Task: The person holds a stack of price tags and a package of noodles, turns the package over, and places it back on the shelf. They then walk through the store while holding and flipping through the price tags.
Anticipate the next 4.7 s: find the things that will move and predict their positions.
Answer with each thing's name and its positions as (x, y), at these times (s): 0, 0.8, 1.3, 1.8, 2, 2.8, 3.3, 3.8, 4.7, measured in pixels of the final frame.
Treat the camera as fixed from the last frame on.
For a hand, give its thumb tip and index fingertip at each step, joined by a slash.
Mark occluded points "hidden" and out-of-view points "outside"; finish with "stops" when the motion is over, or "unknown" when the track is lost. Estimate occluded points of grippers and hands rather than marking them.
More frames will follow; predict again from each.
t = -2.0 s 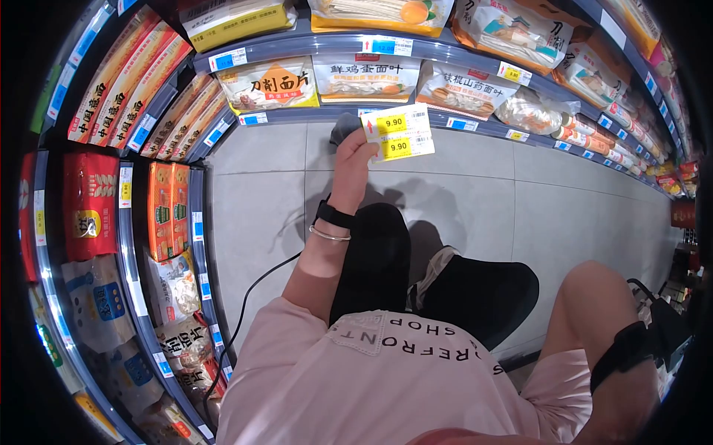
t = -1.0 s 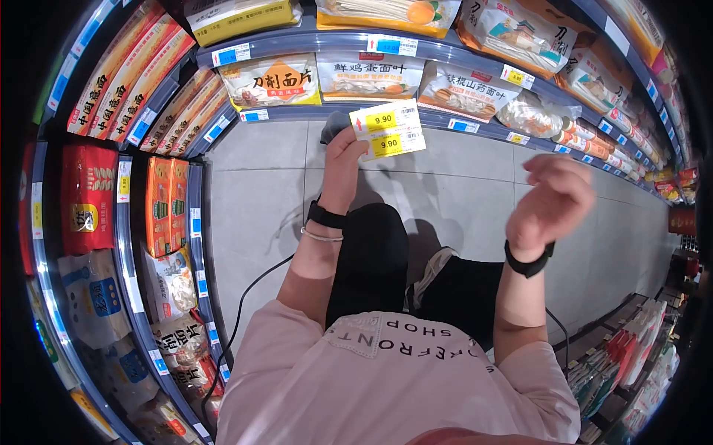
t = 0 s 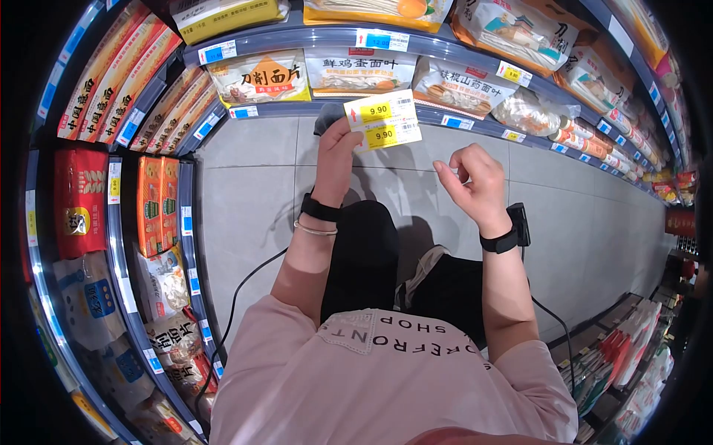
stack of yellow and white price tags: (383, 120) (390, 127) (407, 149) (415, 155) (416, 154) (421, 132) (428, 149) (450, 153) (452, 141)
dark gray handheld scanner: (329, 118) (333, 125) (349, 138) (357, 138) (359, 137) (362, 134) (384, 125) (402, 127) (408, 119)
left hand: (359, 135)/(367, 119) (366, 141)/(372, 131) (381, 160)/(392, 148) (389, 160)/(399, 151) (390, 159)/(400, 151) (393, 157)/(401, 146) (406, 145)/(414, 138) (432, 169)/(434, 145) (429, 150)/(430, 138)
right hand: (440, 166)/(459, 172) (434, 166)/(449, 164) (433, 153)/(434, 145) (436, 151)/(436, 146) (438, 152)/(436, 150) (448, 157)/(448, 138) (444, 178)/(457, 124) (478, 143)/(474, 129) (464, 172)/(478, 126)

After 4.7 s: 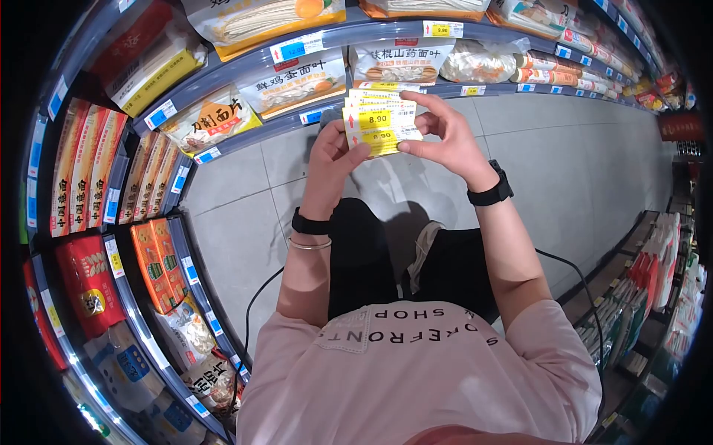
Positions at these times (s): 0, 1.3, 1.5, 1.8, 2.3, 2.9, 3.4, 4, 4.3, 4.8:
stack of yellow and white price tags: (382, 121) (387, 131) (387, 131) (387, 131) (388, 131) (460, 81) (457, 99) (466, 195) hidden hidden
dark gray handheld scanner: (331, 117) hidden hidden (338, 123) (370, 86) (408, 49) (443, 110) (504, 286) hidden hidden
right hand: (405, 148)/(406, 97) (414, 111)/(411, 116) (414, 112)/(411, 116) (414, 111)/(412, 115) (415, 111)/(412, 115) (491, 84)/(488, 83) (514, 103)/(515, 96) (505, 231)/(495, 228) unknown

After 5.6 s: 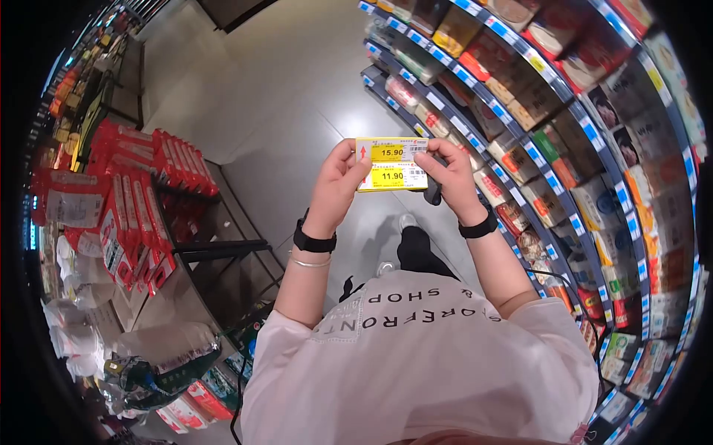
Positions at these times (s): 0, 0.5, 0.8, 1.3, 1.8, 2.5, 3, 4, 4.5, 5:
stack of yellow and white price tags: (391, 164) (323, 58) (264, 42) (238, 5) outside outside outside outside outside outside
dark gray handheld scanner: (433, 186) (368, 58) (318, 50) (282, 11) outside outside outside outside outside outside
left hand: (369, 158)/(373, 149) (301, 56)/(310, 56) (250, 45)/(254, 44) (227, 8)/(230, 7) outside outside outside outside outside outside
right hand: (417, 157)/(417, 153) (363, 51)/(362, 37) (317, 46)/(314, 44) (283, 7)/(288, 6) outside outside outside outside outside outside

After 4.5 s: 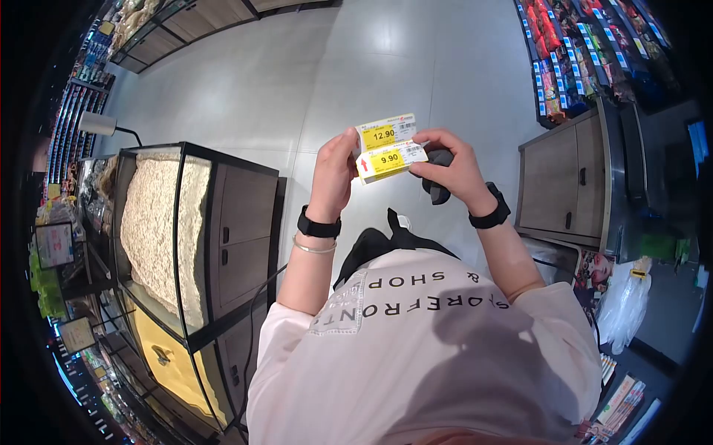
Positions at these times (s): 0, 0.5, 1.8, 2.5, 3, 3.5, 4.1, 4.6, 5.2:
stack of yellow and white price tags: (390, 148) (385, 36) outside outside outside outside outside outside outside
dark gray handheld scanner: (437, 176) (421, 55) outside outside outside outside outside outside outside
left hand: (348, 127)/(363, 145) (360, 20)/(365, 34) outside outside outside outside outside outside outside
right hand: (414, 168)/(416, 143) (405, 41)/(410, 39) outside outside outside outside outside outside outside

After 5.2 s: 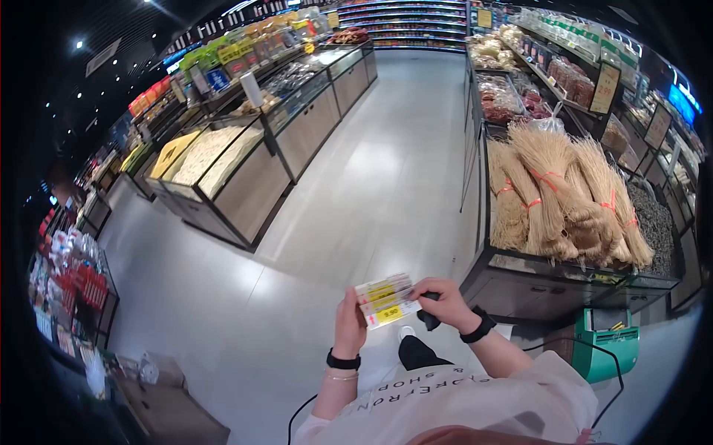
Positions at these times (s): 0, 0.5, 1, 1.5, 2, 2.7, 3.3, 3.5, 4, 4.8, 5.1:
stack of yellow and white price tags: (388, 301) (352, 179) (365, 120) (390, 90) (394, 75) (399, 55) (404, 42) (406, 38) (413, 36) (425, 34) (425, 35)
dark gray handheld scanner: (429, 314) (383, 191) (382, 130) (401, 100) (404, 77) (408, 58) (411, 44) (412, 41) (417, 39) stops
left hand: (350, 287)/(373, 288) (333, 170)/(342, 174) (352, 112)/(357, 117) (383, 83)/(388, 87) (386, 74)/(388, 75) (394, 53)/(397, 53) (401, 42)/(402, 41) (402, 38)/(403, 37) (410, 35)/(412, 35) (423, 32)/(426, 33) (423, 33)/(427, 34)
right hand: (422, 299)/(414, 297) (376, 182)/(370, 180) (381, 125)/(378, 123) (402, 97)/(400, 94) (404, 75)/(402, 74) (407, 57)/(406, 56) (411, 44)/(410, 42) (411, 40)/(411, 39) (417, 38)/(416, 37) (426, 35)/(427, 35) (425, 37)/(425, 37)

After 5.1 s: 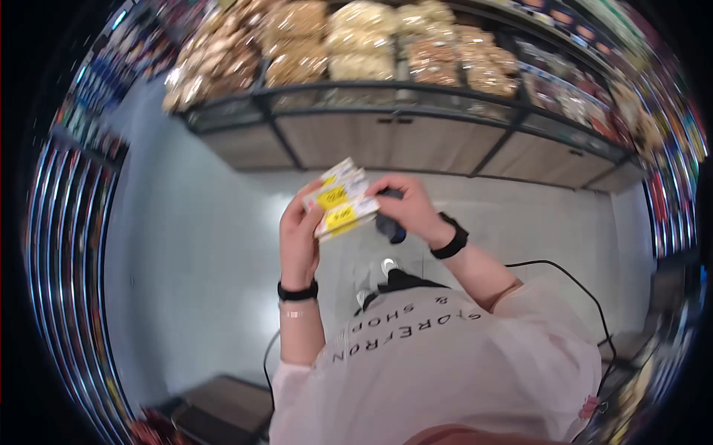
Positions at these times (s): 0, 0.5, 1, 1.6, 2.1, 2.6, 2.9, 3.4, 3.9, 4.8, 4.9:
stack of yellow and white price tags: (342, 200) (453, 226) (582, 260) (623, 311) (655, 271) (659, 272) (663, 269) (660, 276) (620, 324) (469, 386) (447, 386)
dark gray handheld scanner: (390, 219) (486, 247) (586, 273) (624, 314) (653, 286) (655, 288) (659, 284) (659, 279) (628, 311) (499, 351) (478, 351)
left hand: (320, 206)/(322, 183) (437, 230)/(434, 204) (581, 263)/(580, 246) (623, 316)/(621, 303) (655, 271)/(653, 262) (660, 269)/(659, 265) (666, 268)/(665, 262) (664, 278)/(662, 270) (620, 333)/(618, 322) (457, 410)/(451, 395) (434, 409)/(427, 394)
right hand: (373, 201)/(370, 197) (478, 233)/(473, 222) (585, 264)/(585, 258) (625, 309)/(626, 306) (655, 276)/(657, 273) (656, 281)/(659, 277) (660, 276)/(662, 273) (659, 273)/(660, 271) (626, 313)/(625, 303) (484, 363)/(469, 365) (461, 363)/(445, 365)

